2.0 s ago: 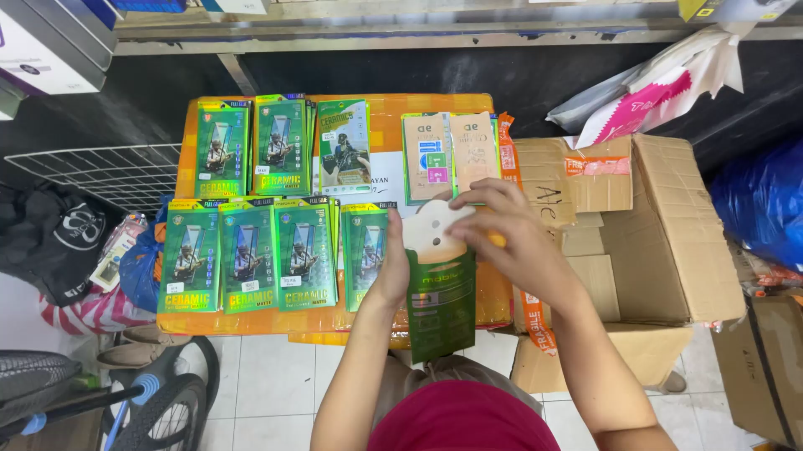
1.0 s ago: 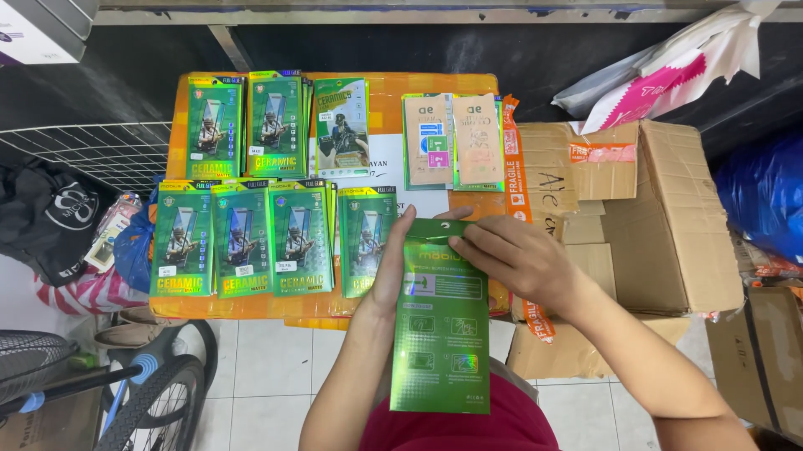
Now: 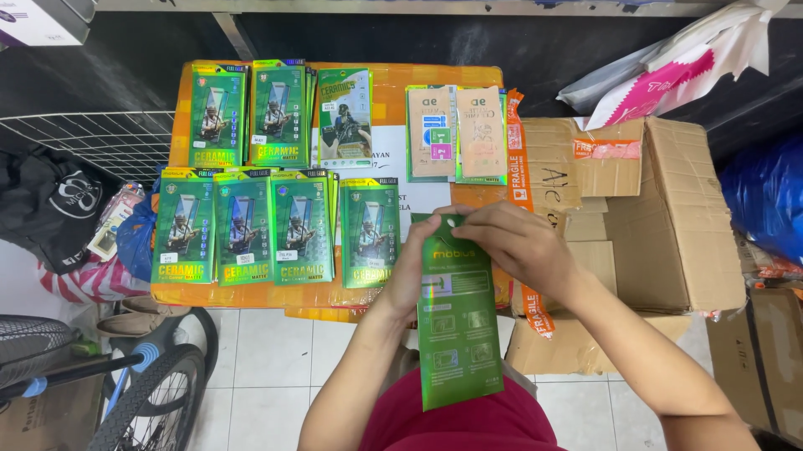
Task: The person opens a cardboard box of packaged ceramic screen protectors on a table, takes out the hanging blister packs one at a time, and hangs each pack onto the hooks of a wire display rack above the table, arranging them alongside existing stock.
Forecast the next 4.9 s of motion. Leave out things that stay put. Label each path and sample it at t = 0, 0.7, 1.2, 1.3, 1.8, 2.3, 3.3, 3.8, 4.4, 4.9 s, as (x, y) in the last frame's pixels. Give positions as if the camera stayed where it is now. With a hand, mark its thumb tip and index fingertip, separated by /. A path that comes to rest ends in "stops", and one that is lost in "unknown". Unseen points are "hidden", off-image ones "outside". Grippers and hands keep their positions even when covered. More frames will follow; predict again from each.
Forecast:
green ceramic protector sleeve: (457, 311) (446, 309) (410, 257) (390, 255) (324, 242) (266, 210) (297, 204) stops
green ceramic protector sleeve: (502, 138) (502, 138) (502, 138) (502, 138) (502, 138) (502, 138) (476, 132) (448, 139) (369, 195) (343, 212)
tan-backed screen protector: (481, 132) (481, 132) (481, 132) (481, 132) (481, 132) (481, 132) (465, 126) (473, 138) (379, 215) (369, 240)
left hand: (433, 216)/(474, 214) (434, 218)/(473, 207) (398, 198)/(397, 180) (381, 189)/(372, 175) (351, 247)/(347, 229) (356, 270)/(347, 237) (458, 139)/(453, 142) (448, 156)/(448, 154) (357, 181)/(403, 203) (321, 181)/(324, 152)
right hand: (474, 244)/(460, 230) (463, 247)/(454, 231) (454, 272)/(445, 252) (454, 276)/(435, 256) (402, 254)/(409, 220) (377, 251)/(392, 227) (471, 148)/(491, 138) (468, 142)/(494, 135) (380, 220)/(383, 202) (370, 250)/(377, 223)

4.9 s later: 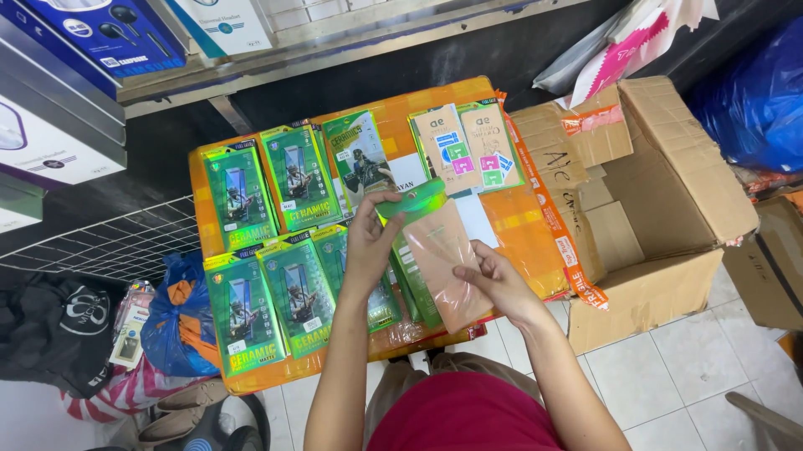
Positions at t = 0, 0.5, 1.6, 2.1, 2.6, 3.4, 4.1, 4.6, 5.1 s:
green ceramic protector sleeve: (420, 244) (408, 262) (443, 305) (446, 310) (447, 312) (437, 291) (434, 306) stops
tan-backed screen protector: (447, 264) (475, 254) (464, 205) (466, 217) (467, 207) (413, 236) hidden hidden hidden
left hand: (402, 221)/(399, 195) (343, 199)/(397, 187) (407, 229)/(481, 234) (411, 233)/(488, 239) (401, 224)/(487, 232) (371, 210)/(440, 202) (372, 207)/(439, 216) (388, 219)/(453, 221) (393, 216)/(447, 222)
right hand: (456, 273)/(452, 247) (497, 264)/(493, 255) (500, 174)/(507, 136) (506, 163)/(504, 138) (509, 157)/(512, 144) (439, 272)/(428, 230) (445, 236)/(439, 222) (454, 243)/(445, 231) (453, 262)/(430, 237)

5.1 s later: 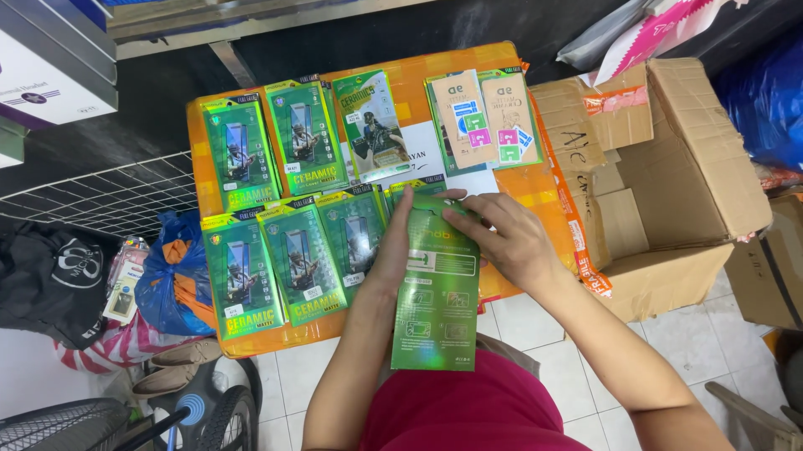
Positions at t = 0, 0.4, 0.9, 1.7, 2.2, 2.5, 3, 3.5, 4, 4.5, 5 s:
green ceramic protector sleeve: (438, 281) (436, 280) (432, 275) (427, 250) (436, 233) (438, 230) (440, 238) stops
dark teal protector sleeve: (438, 125) (438, 125) (438, 125) (438, 125) (438, 125) (438, 125) (445, 115) (457, 114) (456, 145) (439, 170) (432, 240)
tan-backed screen protector with wipes: (465, 118) (465, 118) (465, 118) (465, 118) (465, 118) (465, 118) (471, 102) (500, 84) (494, 142) (496, 215) (497, 266)
left hand: (408, 185)/(465, 195) (408, 184)/(460, 195) (415, 184)/(469, 185) (437, 188)/(422, 177) (420, 192)/(417, 174) (412, 194)/(414, 177) (457, 131)/(435, 116) (444, 131)/(441, 115) (461, 169)/(434, 146) (418, 160)/(413, 125) (370, 146)/(429, 137)
right hand: (470, 238)/(448, 210) (472, 234)/(448, 212) (463, 222)/(454, 200) (450, 269)/(445, 232) (466, 223)/(463, 208) (459, 221)/(461, 207) (478, 128)/(498, 106) (486, 122)/(491, 104) (479, 182)/(476, 167) (480, 221)/(479, 203) (505, 247)/(498, 231)

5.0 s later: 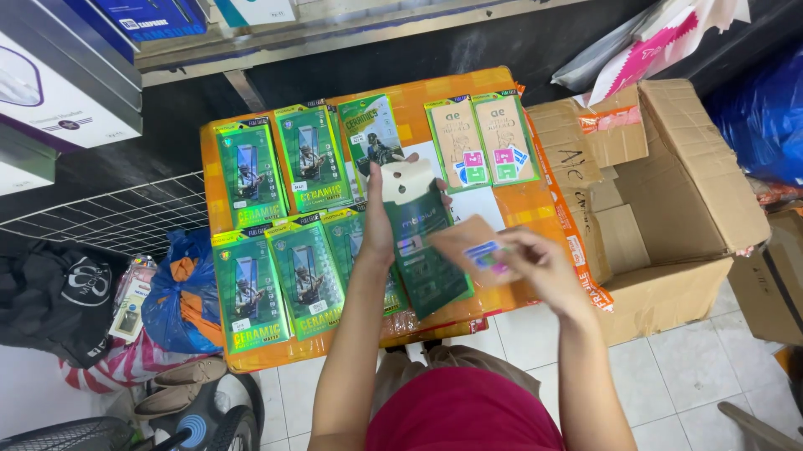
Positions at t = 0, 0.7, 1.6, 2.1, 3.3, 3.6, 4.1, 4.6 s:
dark teal protector sleeve: (425, 244) (435, 292) (438, 283) (445, 295) (440, 303) (439, 301) (429, 290) (427, 291)
tan-backed screen protector with wipes: (476, 252) (476, 183) hidden hidden hidden hidden hidden hidden
left hand: (370, 164)/(424, 156) (400, 192)/(476, 205) (389, 188)/(459, 182) (397, 186)/(464, 192) (426, 226)/(473, 210) (404, 204)/(465, 200) (409, 213)/(471, 225) (416, 214)/(468, 226)
right hand: (501, 259)/(494, 244) (491, 201)/(493, 175) (469, 231)/(467, 215) (449, 241)/(443, 216) (480, 221)/(470, 212) (471, 242)/(457, 229) (491, 234)/(473, 219) (488, 245)/(466, 227)

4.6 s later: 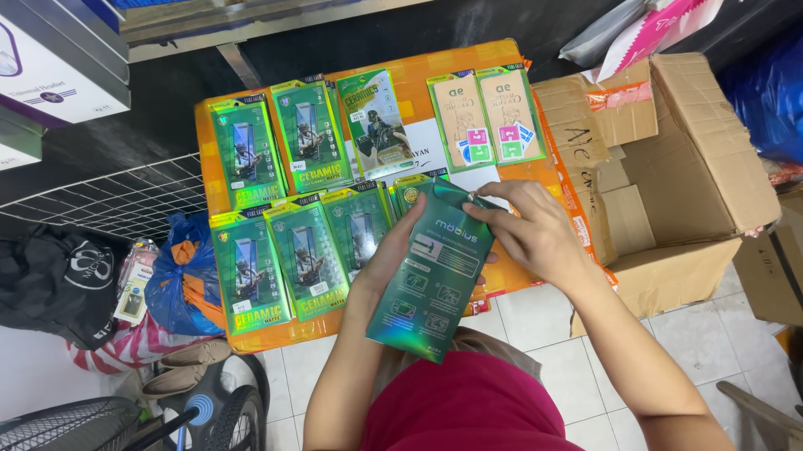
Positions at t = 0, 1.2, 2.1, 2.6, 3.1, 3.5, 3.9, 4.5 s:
dark teal protector sleeve: (433, 271) (445, 230) (456, 233) stops
green ceramic protector sleeve: (440, 124) (440, 124) (456, 115) (455, 109) (441, 122) (431, 134) (433, 161) (444, 221)
tan-backed screen protector with wipes: (463, 120) (463, 120) (480, 108) (476, 98) (515, 94) (465, 162) (491, 202) (526, 213)
left hand: (420, 192)/(474, 204) (430, 165)/(424, 164) (449, 119)/(440, 119) (442, 134)/(444, 133) (414, 148)/(407, 136) (408, 162)/(448, 159) (408, 166)/(407, 137) (349, 136)/(420, 138)
right hand: (494, 224)/(472, 205) (464, 209)/(462, 178) (478, 136)/(487, 115) (469, 139)/(470, 124) (496, 138)/(504, 117) (462, 186)/(462, 170) (477, 215)/(479, 183) (523, 219)/(527, 200)

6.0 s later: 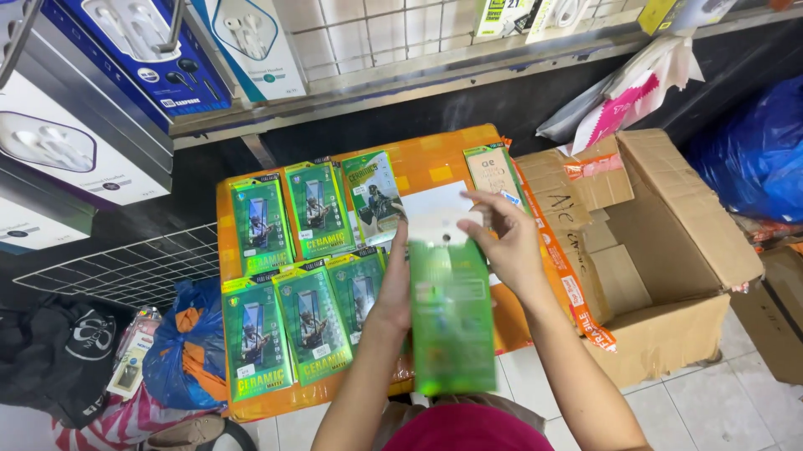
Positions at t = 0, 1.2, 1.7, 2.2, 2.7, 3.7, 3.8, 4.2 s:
green ceramic protector sleeve: (450, 313) (416, 303) (415, 296) (407, 256) (425, 280) (427, 259) stops
green ceramic protector sleeve: (496, 180) (496, 180) (496, 180) (496, 180) (496, 180) (481, 178) (482, 180) (463, 199)
tan-backed screen protector with wipes: (493, 175) (493, 175) (493, 175) (493, 175) (493, 175) (482, 173) (475, 175) (491, 194)
left hand: (401, 223)/(463, 230) (392, 229)/(425, 223) (408, 243)/(422, 226) (404, 230)/(366, 210) (445, 282)/(410, 258) (480, 178)/(489, 187) (480, 194)/(486, 191) (466, 214)/(462, 221)
right hand: (459, 226)/(464, 195) (450, 269)/(424, 232) (441, 252)/(437, 230) (448, 283)/(444, 254) (466, 294)/(461, 276) (491, 185)/(511, 172) (484, 182)/(497, 174) (493, 203)/(495, 193)

